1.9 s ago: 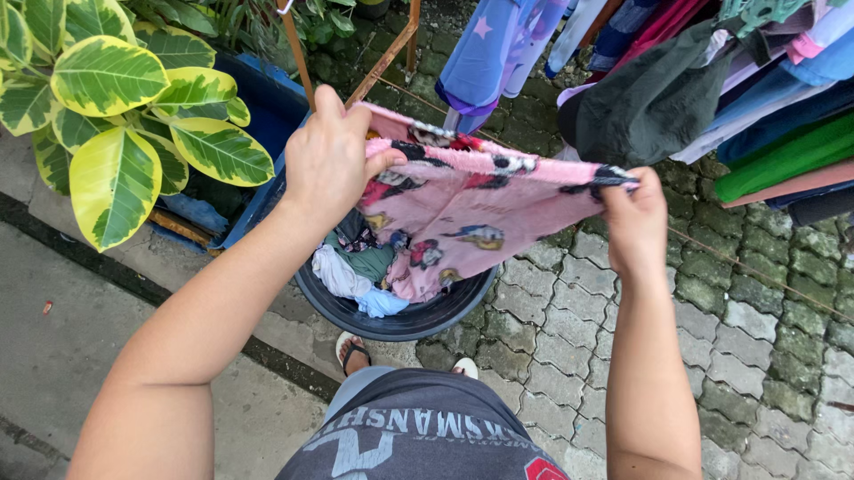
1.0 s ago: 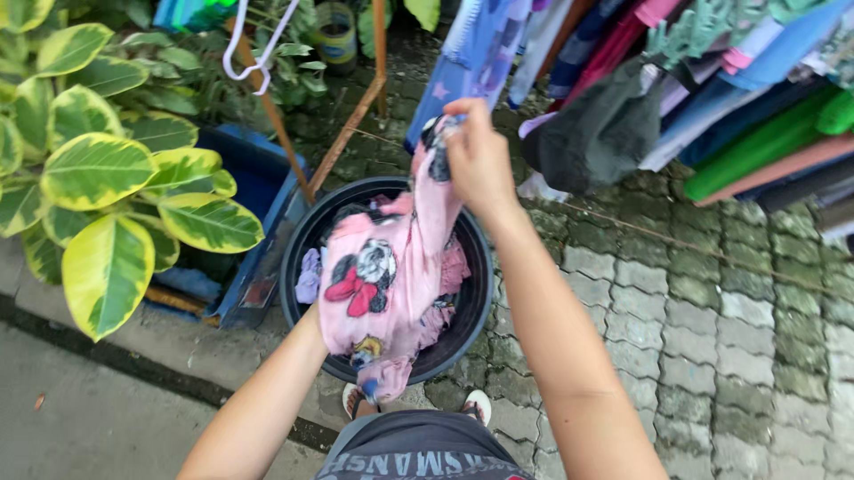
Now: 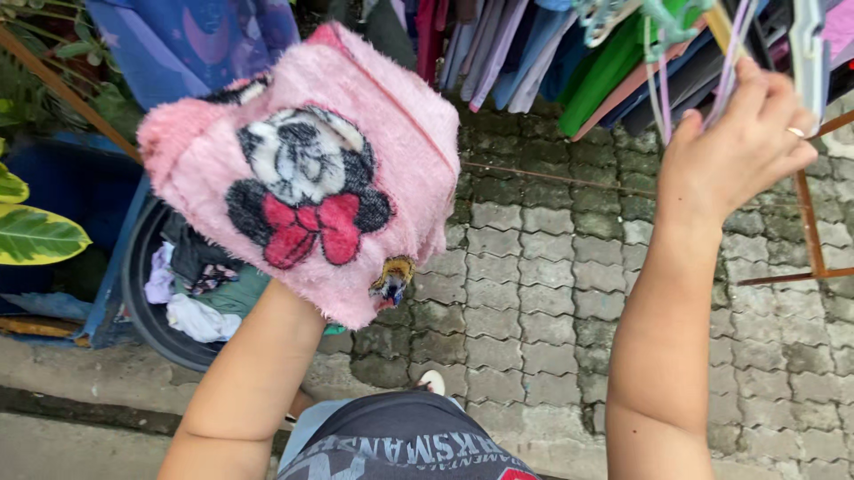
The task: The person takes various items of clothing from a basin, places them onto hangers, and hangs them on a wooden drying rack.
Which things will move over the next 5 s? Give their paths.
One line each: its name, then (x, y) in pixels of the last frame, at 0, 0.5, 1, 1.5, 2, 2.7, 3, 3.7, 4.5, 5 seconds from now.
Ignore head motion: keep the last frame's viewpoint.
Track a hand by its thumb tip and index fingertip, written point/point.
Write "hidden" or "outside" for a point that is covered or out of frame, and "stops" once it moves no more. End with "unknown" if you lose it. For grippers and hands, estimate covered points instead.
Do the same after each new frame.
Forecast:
pink fleece cartoon-print pants: (307, 180) (406, 205) (398, 229) (301, 258) (250, 284) (268, 287) (276, 271) (293, 269) (418, 246) (302, 305)
lilac wire hanger: (721, 73) (729, 79) (621, 177) (393, 208) (160, 262) (260, 293) (245, 304) (298, 332) (292, 334) (285, 223)
left hand: (379, 196)/(401, 175) (459, 212)/(469, 189) (435, 246)/(439, 216) (349, 272)/(334, 287) (256, 322)/(264, 317) (250, 262)/(261, 255) (240, 267)/(245, 240) (232, 255)/(259, 263) (231, 257)/(241, 255) (247, 119)/(263, 115)
right hand: (703, 128)/(742, 77) (724, 115)/(728, 96) (585, 250)/(620, 222) (387, 294)/(386, 292) (267, 319)/(252, 313) (282, 344)/(301, 333) (300, 281)/(313, 268) (310, 221)/(299, 209) (512, 181)/(505, 87) (360, 248)/(352, 238)

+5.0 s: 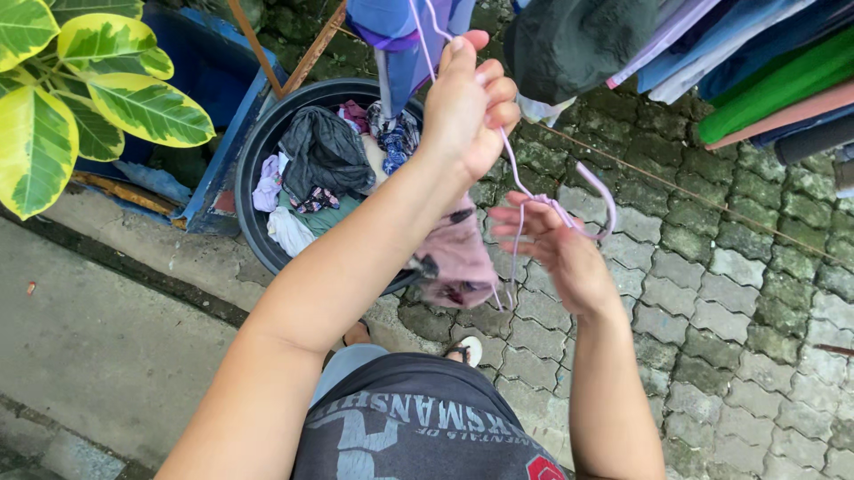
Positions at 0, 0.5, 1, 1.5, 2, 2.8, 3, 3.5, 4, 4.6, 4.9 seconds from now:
pink fleece cartoon-print pants: (456, 253) (474, 213) (480, 202) (464, 191) (475, 214) (491, 213) (511, 182) (560, 184) (571, 189) (604, 209) (691, 248)
lilac wire hanger: (500, 173) (535, 137) (522, 141) (553, 161) (521, 153) (587, 177) (637, 178) (694, 203) (696, 202) (789, 192) outside
left hand: (466, 45)/(485, 45) (468, 215)/(452, 155) (501, 145)/(510, 120) (431, 89)/(441, 91) (489, 151)/(498, 133) (469, 170)/(452, 152) (542, 254)/(531, 223) (565, 274)/(562, 268) (585, 263)/(587, 251) (635, 206)/(627, 191) (734, 234)/(728, 200)
right hand: (543, 216)/(514, 200) (585, 163)/(551, 176) (486, 239)/(542, 201) (553, 223)/(549, 174) (500, 228)/(540, 204) (608, 198)/(615, 202) (711, 192)/(676, 208) (744, 210)/(710, 222) (744, 213)/(707, 222) (836, 209)/(779, 223) outside

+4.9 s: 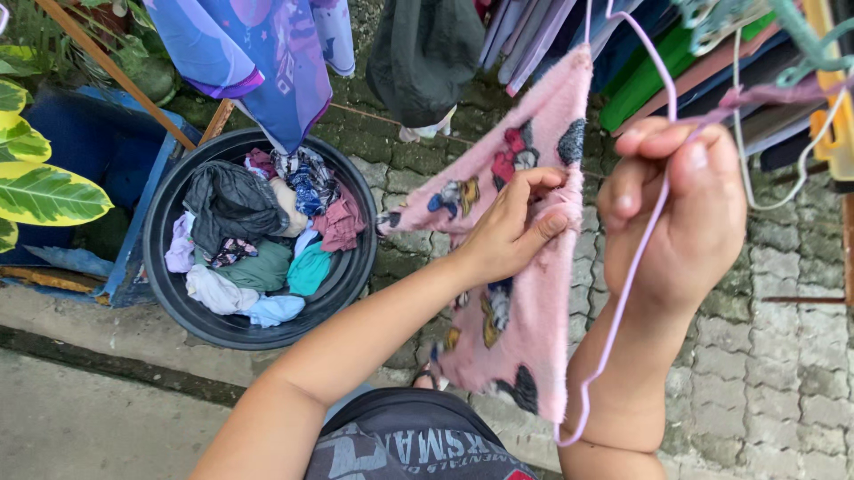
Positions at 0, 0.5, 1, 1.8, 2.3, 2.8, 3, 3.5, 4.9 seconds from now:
pink fleece cartoon-print pants: (520, 240) (558, 165) (514, 86) (469, 122) stops
lilac wire hanger: (640, 173) (679, 32) outside (468, 84) stops
dark gray plaid shorts: (233, 204) (233, 204) (233, 204) (233, 204) (233, 204) (233, 204) (238, 208) (65, 196) (163, 268)
left hand: (561, 217)/(555, 186) (503, 216)/(505, 170) (448, 192)/(435, 163) (405, 247)/(384, 224) (293, 313)/(273, 306) (243, 311)/(243, 307) (229, 302)/(230, 292) (175, 194)/(182, 163) (92, 239)/(84, 198)
right hand: (696, 150)/(657, 162) outside outside (566, 104)/(636, 65) (344, 279)/(329, 260) (264, 255)/(287, 246) (298, 225)/(302, 230) (183, 165)/(198, 168) (302, 257)/(293, 229)

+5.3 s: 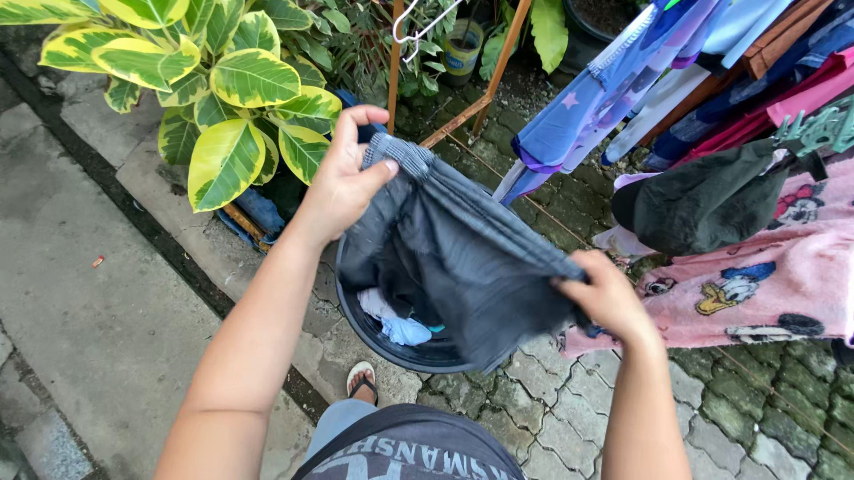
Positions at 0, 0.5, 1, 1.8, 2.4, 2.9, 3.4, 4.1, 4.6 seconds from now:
dark gray plaid shorts: (460, 253) (456, 192) (469, 204) (417, 245) (419, 250) (490, 247) outside outside (719, 428)
white wire hanger: outside outside outside outside outside outside outside outside (652, 379)
left hand: (394, 162)/(383, 115) (381, 100)/(386, 87) (379, 123)/(379, 104) (357, 229)/(362, 225) (376, 251)/(352, 229) (460, 268)/(460, 255) (723, 412)/(722, 393) (848, 437)/(835, 423) (659, 363)/(676, 347)
right hand: (557, 287)/(557, 270) (624, 248)/(633, 242) (618, 270)/(619, 258) (555, 223)/(554, 219) (486, 308)/(493, 294) (809, 430)/(836, 432) outside outside (731, 433)/(708, 427)

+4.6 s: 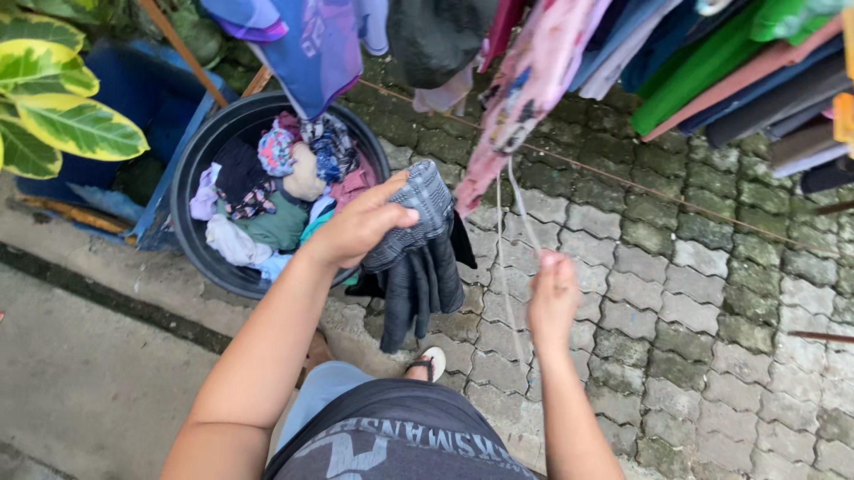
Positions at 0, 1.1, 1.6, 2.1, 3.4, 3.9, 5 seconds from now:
dark gray plaid shorts: (420, 253) (174, 209) (114, 167) (146, 144) (110, 167) (98, 167) (322, 250)
white wire hanger: (518, 240) (239, 194) (144, 181) (148, 166) (168, 145) (126, 139) (397, 185)
left hand: (414, 218)/(433, 197) (139, 194)/(177, 175) (70, 128)/(110, 134) (149, 164)/(159, 140) (78, 74)/(97, 85) (96, 60)/(48, 23) (336, 208)/(345, 193)
right hand: (548, 257)/(537, 260) (267, 198)/(256, 204) (169, 230)/(185, 229) (202, 126)/(216, 114) (225, 187)/(219, 199) (179, 191)/(168, 205) (431, 214)/(414, 200)

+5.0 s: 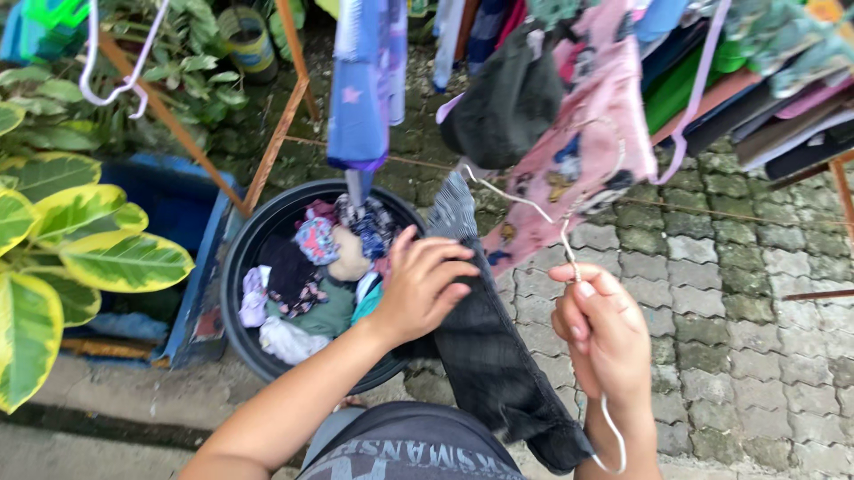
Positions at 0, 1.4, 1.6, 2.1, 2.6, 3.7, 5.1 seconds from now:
dark gray plaid shorts: (494, 340) (536, 196) stops
navy flag-print shorts: (291, 273) (291, 273) (291, 273) (287, 276) (290, 271) (278, 245) (350, 309)
left hand: (470, 293)/(473, 276) (325, 348)/(318, 334) (313, 365)/(305, 350) (314, 349)/(295, 321) (296, 265)/(281, 250) (165, 239)/(156, 225) (285, 296)/(260, 298)
right hand: (583, 284)/(559, 274) (496, 218)/(495, 208) (369, 293)/(372, 277) (336, 281)/(337, 277) (363, 272)/(378, 223) (421, 246)/(419, 235) (527, 241)/(521, 235)

